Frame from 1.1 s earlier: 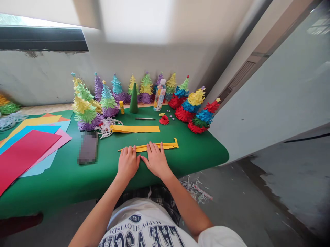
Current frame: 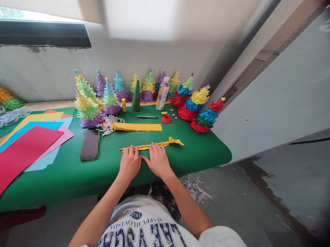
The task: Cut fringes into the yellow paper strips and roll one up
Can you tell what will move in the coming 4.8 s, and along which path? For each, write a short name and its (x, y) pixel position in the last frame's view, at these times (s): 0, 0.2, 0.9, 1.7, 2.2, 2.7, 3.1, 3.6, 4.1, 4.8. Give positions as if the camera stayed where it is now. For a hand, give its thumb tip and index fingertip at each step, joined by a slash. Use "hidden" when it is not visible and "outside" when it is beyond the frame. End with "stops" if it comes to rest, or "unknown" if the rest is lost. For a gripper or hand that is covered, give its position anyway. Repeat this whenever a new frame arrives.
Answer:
right hand: (142, 156)/(149, 145) (142, 156)/(148, 144) (143, 157)/(147, 146) (143, 157)/(147, 147) (143, 157)/(146, 147) (144, 158)/(146, 148) (145, 157)/(146, 148) (149, 160)/(147, 149) stops

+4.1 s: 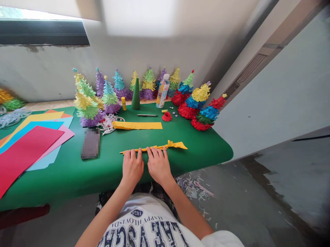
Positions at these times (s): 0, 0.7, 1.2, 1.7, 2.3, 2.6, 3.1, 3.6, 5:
yellow fringed paper strip: (151, 148) (151, 150) (150, 151) (150, 151) (150, 152) (150, 152) (149, 153) (149, 155) (149, 157)
thin white stick: (143, 150) (143, 151) (143, 152) (143, 152) (143, 153) (143, 153) (143, 155) (143, 156) (143, 158)
left hand: (140, 158)/(140, 149) (140, 160)/(140, 150) (141, 161)/(140, 152) (140, 162)/(140, 152) (141, 161)/(140, 152) (141, 161)/(140, 152) (141, 164)/(141, 155) (141, 164)/(141, 156) (141, 167)/(143, 157)
right hand: (149, 159)/(147, 148) (149, 159)/(147, 149) (150, 160)/(147, 151) (149, 160)/(148, 150) (149, 160)/(147, 150) (146, 160)/(147, 151) (145, 164)/(147, 153) (146, 164)/(148, 154) (147, 166)/(147, 156)

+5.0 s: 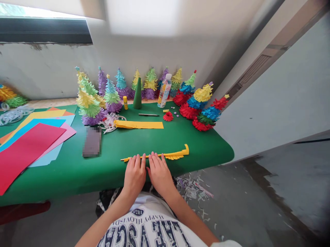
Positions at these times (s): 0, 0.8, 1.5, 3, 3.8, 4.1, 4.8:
yellow fringed paper strip: (150, 156) (147, 154) (145, 151) (140, 153) (143, 149) stops
left hand: (142, 166)/(144, 156) (140, 157)/(143, 152) (135, 153)/(140, 152) (133, 153)/(140, 151) (137, 151)/(138, 151) (132, 152)/(140, 149) (135, 149)/(134, 153)
right hand: (148, 166)/(148, 156) (154, 158)/(147, 150) (148, 152)/(144, 150) (143, 150)/(142, 149) (152, 146)/(148, 146) stops

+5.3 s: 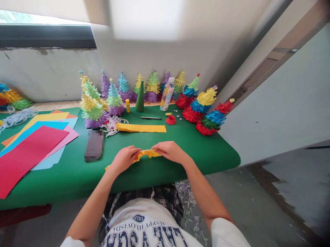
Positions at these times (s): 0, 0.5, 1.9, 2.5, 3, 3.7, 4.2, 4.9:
yellow fringed paper strip: (145, 153) (143, 157) (142, 163) (142, 162) (146, 158) (147, 158) stops
left hand: (139, 152)/(142, 154) (126, 148)/(124, 149) (94, 156)/(78, 164) (134, 153)/(136, 154) (142, 154)/(147, 157) (144, 153)/(148, 155) stops

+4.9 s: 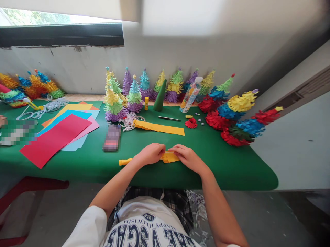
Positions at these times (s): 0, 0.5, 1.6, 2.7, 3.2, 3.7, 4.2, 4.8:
thin white stick: (167, 152) (167, 151) (172, 150) (174, 153) (170, 151) (170, 150) (170, 150) (167, 152)
left hand: (159, 153)/(164, 155) (158, 150)/(164, 152) (158, 149)/(162, 149) (160, 151)/(163, 154) (160, 151)/(164, 153) (159, 151)/(166, 153) (156, 150)/(163, 152) (152, 152)/(160, 153)
right hand: (177, 153)/(167, 151) (177, 152)/(167, 151) (186, 152)/(178, 147) (187, 154)/(184, 156) (179, 152)/(177, 153) (180, 149)/(177, 152) (180, 150)/(176, 152) (178, 152)/(174, 155)

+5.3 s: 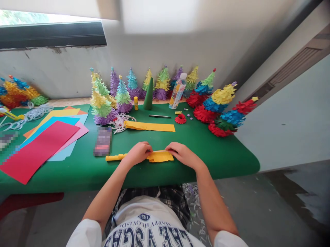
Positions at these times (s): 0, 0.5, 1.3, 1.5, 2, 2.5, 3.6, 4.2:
yellow fringed paper strip: (153, 157) (153, 157) (155, 152) stops

